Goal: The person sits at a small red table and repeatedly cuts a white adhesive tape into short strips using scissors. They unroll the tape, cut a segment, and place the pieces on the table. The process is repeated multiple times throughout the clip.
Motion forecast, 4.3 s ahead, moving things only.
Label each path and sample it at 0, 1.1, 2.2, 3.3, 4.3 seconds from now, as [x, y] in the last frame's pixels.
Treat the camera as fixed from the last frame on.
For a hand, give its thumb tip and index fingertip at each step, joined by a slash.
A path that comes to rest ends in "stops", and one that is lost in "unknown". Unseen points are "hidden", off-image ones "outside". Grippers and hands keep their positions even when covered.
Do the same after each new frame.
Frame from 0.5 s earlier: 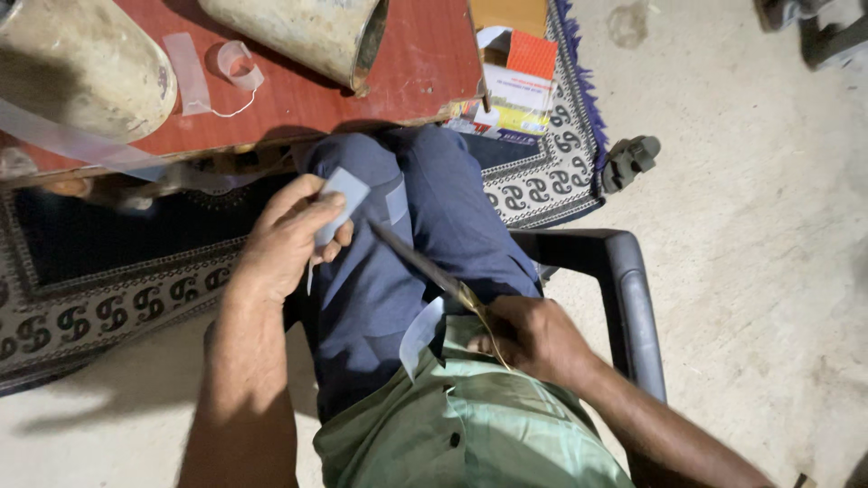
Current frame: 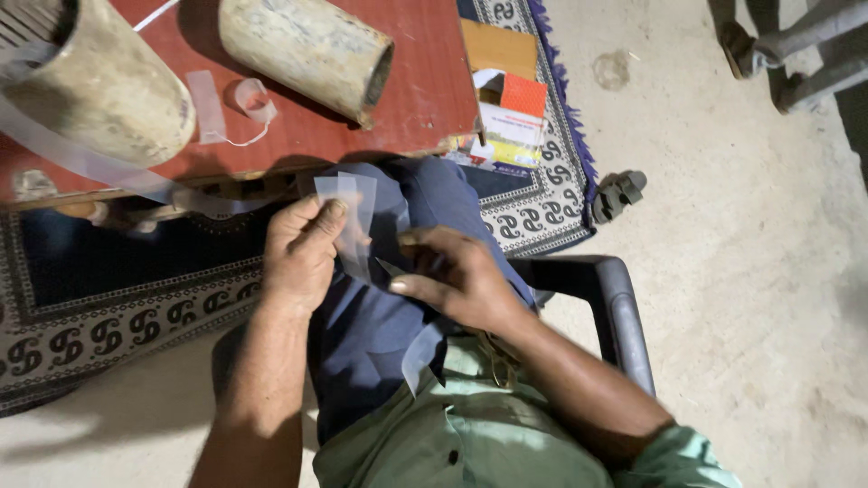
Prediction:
short translucent white tape strip: [350, 221] [247, 197] [331, 220] [347, 195] [329, 187]
long translucent white tape length: [119, 172] [119, 172] [187, 164] [189, 163] [196, 165]
left hand: [338, 208]/[353, 202] [212, 161]/[230, 167] [327, 221]/[343, 208] [330, 188]/[331, 187] [282, 170]/[292, 176]
right hand: [402, 289]/[409, 247] [277, 104]/[293, 105] [417, 234]/[423, 229] [370, 222]/[378, 195] [383, 197]/[391, 206]

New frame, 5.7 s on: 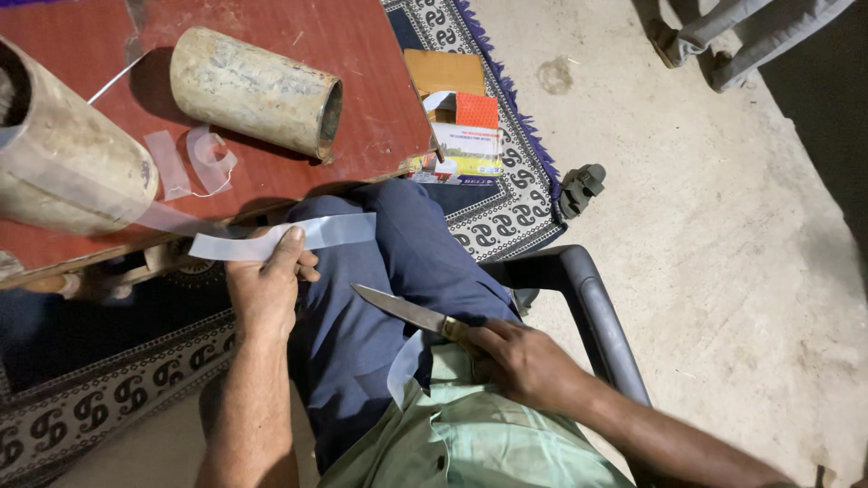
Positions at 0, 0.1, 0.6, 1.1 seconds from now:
right hand: [485, 377]/[464, 330] [488, 377]/[476, 334] [495, 363]/[485, 332] [482, 362]/[484, 341]

